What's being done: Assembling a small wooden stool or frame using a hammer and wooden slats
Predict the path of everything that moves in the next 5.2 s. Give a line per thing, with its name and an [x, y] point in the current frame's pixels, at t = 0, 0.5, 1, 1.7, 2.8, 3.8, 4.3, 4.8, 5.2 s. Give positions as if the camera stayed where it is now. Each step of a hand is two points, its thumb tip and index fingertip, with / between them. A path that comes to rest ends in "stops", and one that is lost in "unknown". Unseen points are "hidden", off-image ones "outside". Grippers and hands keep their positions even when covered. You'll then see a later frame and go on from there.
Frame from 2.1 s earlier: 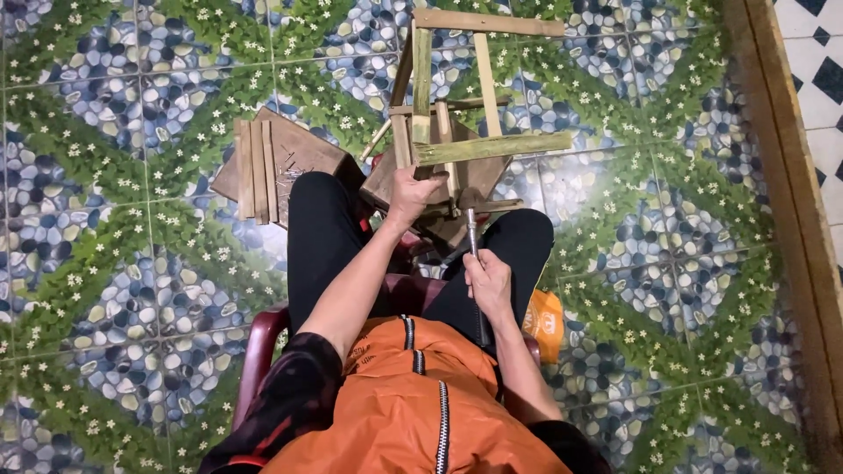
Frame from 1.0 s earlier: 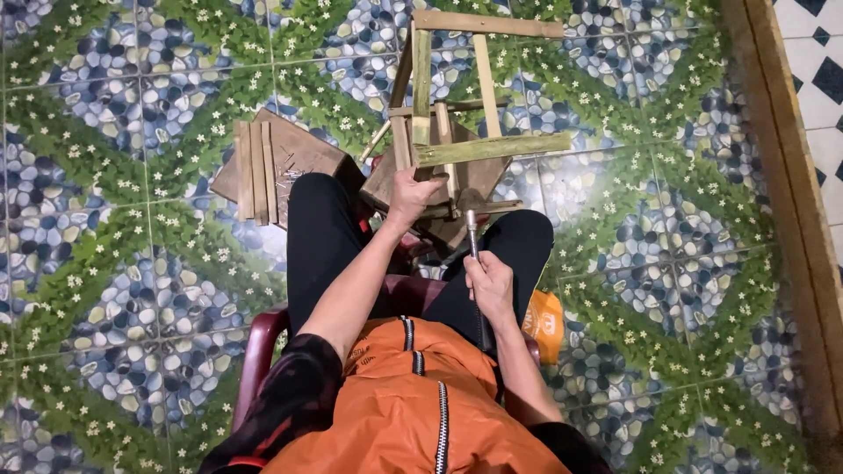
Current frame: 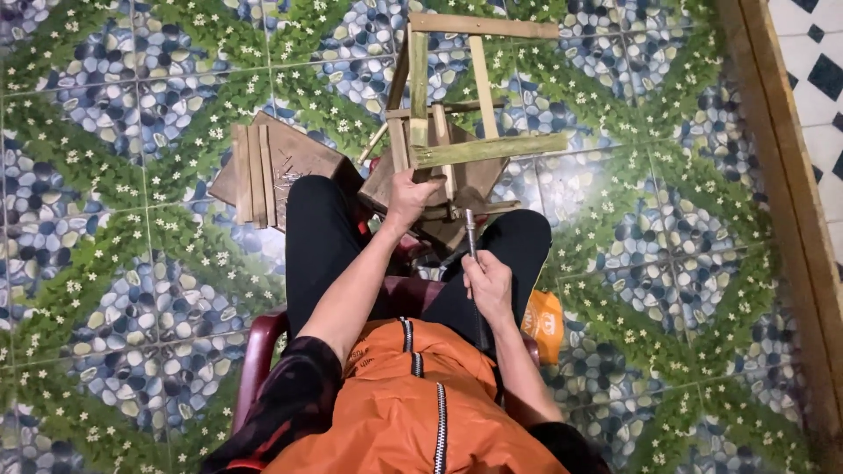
claw hammer: [472, 246] [471, 247] [489, 245] [485, 245] [490, 246] [473, 247] [490, 246] [516, 249] [480, 251]
right hand: [468, 259]/[463, 269] [466, 260]/[463, 271] [479, 258]/[474, 264] [476, 257]/[472, 267] [481, 258]/[475, 260] [468, 257]/[465, 272] [479, 255]/[475, 265] [501, 262]/[494, 261] [473, 268]/[471, 260]

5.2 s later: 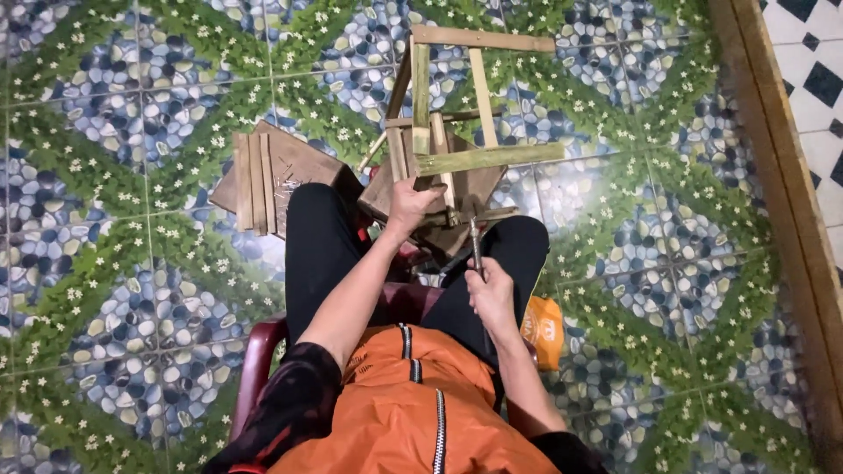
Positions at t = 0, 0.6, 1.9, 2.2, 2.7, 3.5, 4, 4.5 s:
claw hammer: [477, 255] [475, 254] [516, 252] [478, 253] [488, 252] [481, 250] [474, 255] [453, 258]
right hand: [470, 272]/[468, 265] [473, 275]/[469, 261] [506, 274]/[493, 272] [477, 270]/[469, 278] [486, 271]/[476, 274] [479, 269]/[471, 275] [474, 271]/[466, 281] [452, 273]/[449, 282]

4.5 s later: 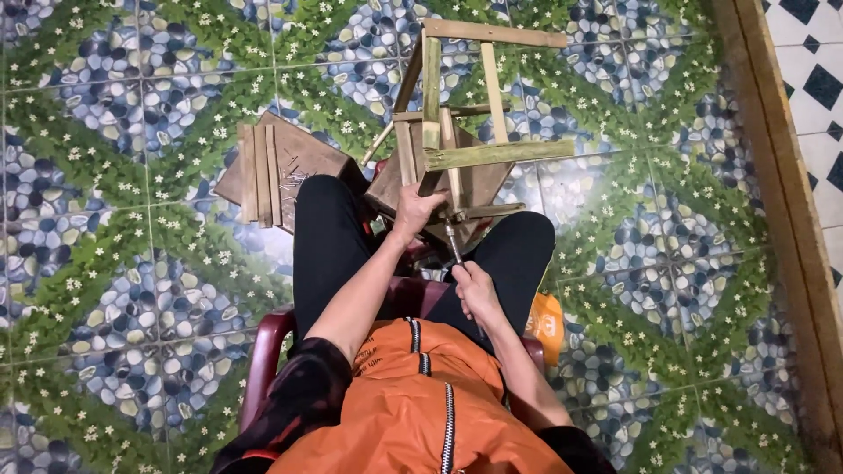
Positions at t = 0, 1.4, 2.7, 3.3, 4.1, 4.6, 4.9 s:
claw hammer: [457, 254] [453, 253] [476, 253] [479, 248] [477, 249] [475, 253] [490, 250]
left hand: [447, 194]/[435, 203] [451, 150]/[411, 106] [454, 149]/[431, 111] [456, 149]/[436, 113] stops
right hand: [456, 269]/[453, 278] [452, 271]/[451, 281] [477, 269]/[472, 281] [479, 265]/[472, 276] [478, 267]/[472, 279] [476, 268]/[470, 279] [489, 264]/[480, 274]

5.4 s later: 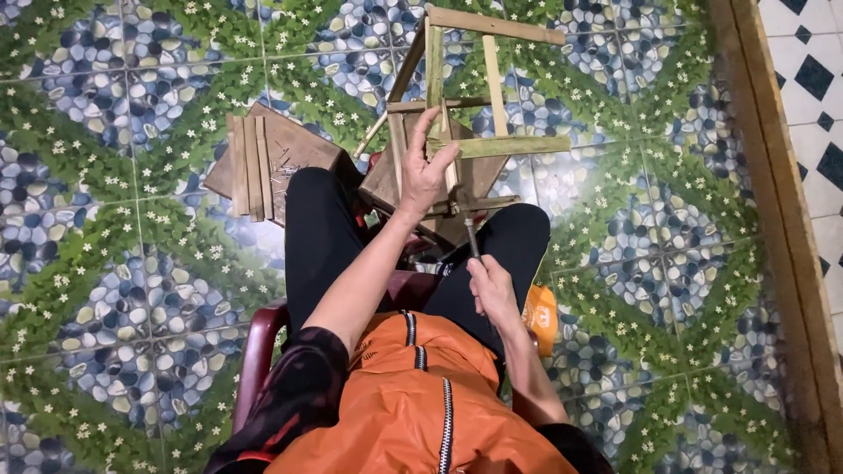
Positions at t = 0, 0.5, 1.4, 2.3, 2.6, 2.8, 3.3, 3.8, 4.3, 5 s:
claw hammer: [474, 245] [467, 248] [492, 242] [478, 247] [497, 245] [479, 247] [490, 245] [492, 244] [481, 246] [482, 246]
right hand: [474, 261]/[468, 274] [468, 263]/[463, 276] [487, 260]/[481, 273] [475, 265]/[471, 279] [491, 266]/[484, 277] [476, 264]/[471, 278] [483, 264]/[479, 278] [485, 263]/[482, 280] [474, 263]/[476, 283] [475, 264]/[475, 286]

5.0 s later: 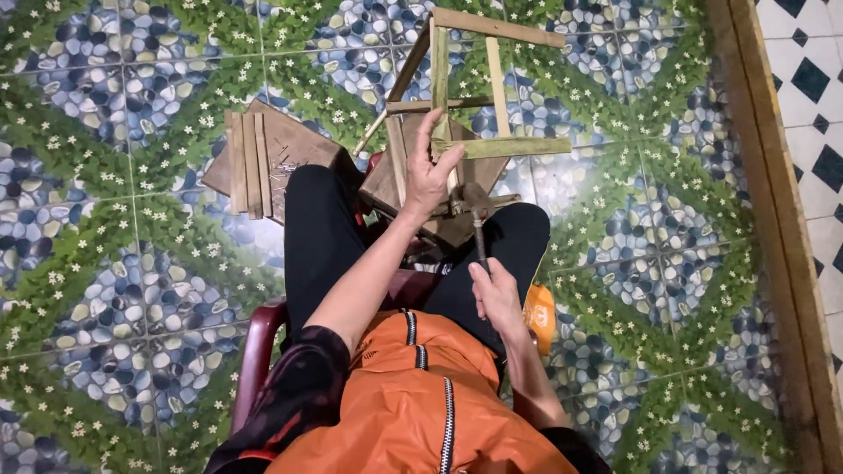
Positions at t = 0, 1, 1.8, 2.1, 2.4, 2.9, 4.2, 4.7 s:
claw hammer: [481, 245] [470, 249] [490, 246] [478, 247] [492, 245] [512, 236] [586, 197] [553, 173]
wooden slat stool frame: [464, 117] [465, 118] [465, 118] [464, 119] [466, 118] [468, 112] [444, 131] [440, 124]
left hand: [463, 146]/[439, 107] [463, 147]/[439, 108] [464, 148]/[439, 108] [464, 148]/[434, 108] [471, 174]/[459, 171] [442, 141]/[444, 153] [397, 101]/[413, 112] [405, 98]/[412, 98]
right hand: [474, 263]/[474, 285] [467, 266]/[469, 282] [482, 261]/[482, 285] [472, 265]/[474, 280] [477, 264]/[480, 271] [484, 265]/[492, 262] [532, 224]/[546, 231] [514, 197]/[531, 164]

